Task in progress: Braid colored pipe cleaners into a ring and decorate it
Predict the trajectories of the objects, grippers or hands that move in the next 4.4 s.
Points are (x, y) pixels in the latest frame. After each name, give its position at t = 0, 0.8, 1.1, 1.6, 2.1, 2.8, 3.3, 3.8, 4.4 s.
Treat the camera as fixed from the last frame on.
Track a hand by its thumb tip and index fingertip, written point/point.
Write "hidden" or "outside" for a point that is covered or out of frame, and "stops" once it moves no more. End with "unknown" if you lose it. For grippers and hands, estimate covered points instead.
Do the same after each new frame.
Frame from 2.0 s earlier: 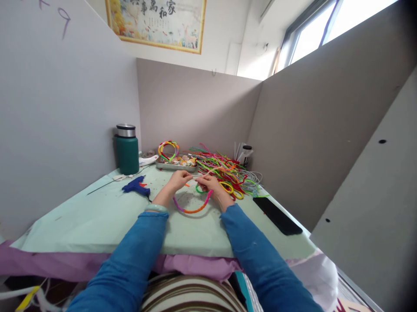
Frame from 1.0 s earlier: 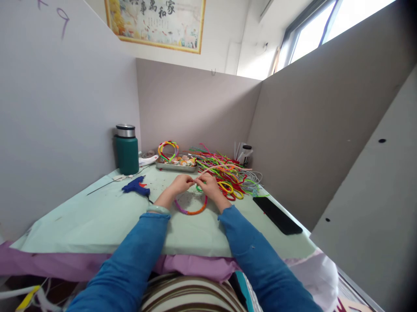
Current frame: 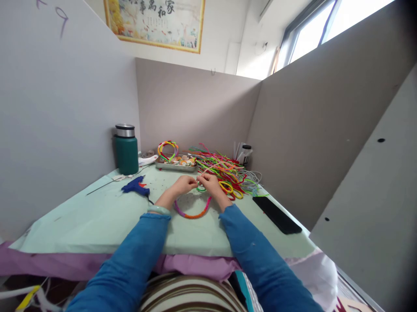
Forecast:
left hand: (198, 185)/(194, 190) (200, 182)/(197, 187) (198, 179)/(198, 181) (197, 178)/(198, 179) (193, 176)/(193, 178) (193, 182)/(193, 184) (196, 183)/(196, 185) stops

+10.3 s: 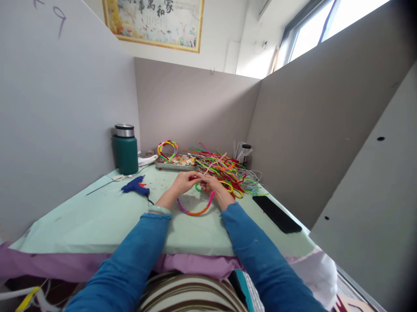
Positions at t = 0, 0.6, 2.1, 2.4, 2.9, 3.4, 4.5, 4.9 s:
left hand: (200, 180)/(202, 179) (196, 177)/(198, 176) (199, 183)/(197, 186) (197, 182)/(197, 187) (197, 182)/(200, 180) (198, 178)/(199, 179) (194, 179)/(195, 181) (198, 183)/(197, 184)

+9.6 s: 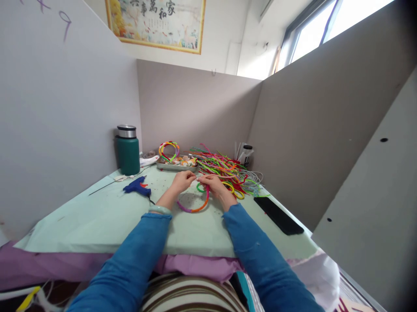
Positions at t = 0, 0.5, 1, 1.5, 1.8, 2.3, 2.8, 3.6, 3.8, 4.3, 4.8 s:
left hand: (195, 178)/(196, 179) (199, 182)/(197, 186) (201, 184)/(198, 188) (201, 180)/(199, 182) (200, 180)/(201, 180) (196, 178)/(196, 180) (200, 185)/(195, 190) (200, 185)/(197, 191) (201, 184)/(199, 189) (201, 182)/(201, 179) (197, 178)/(197, 180)

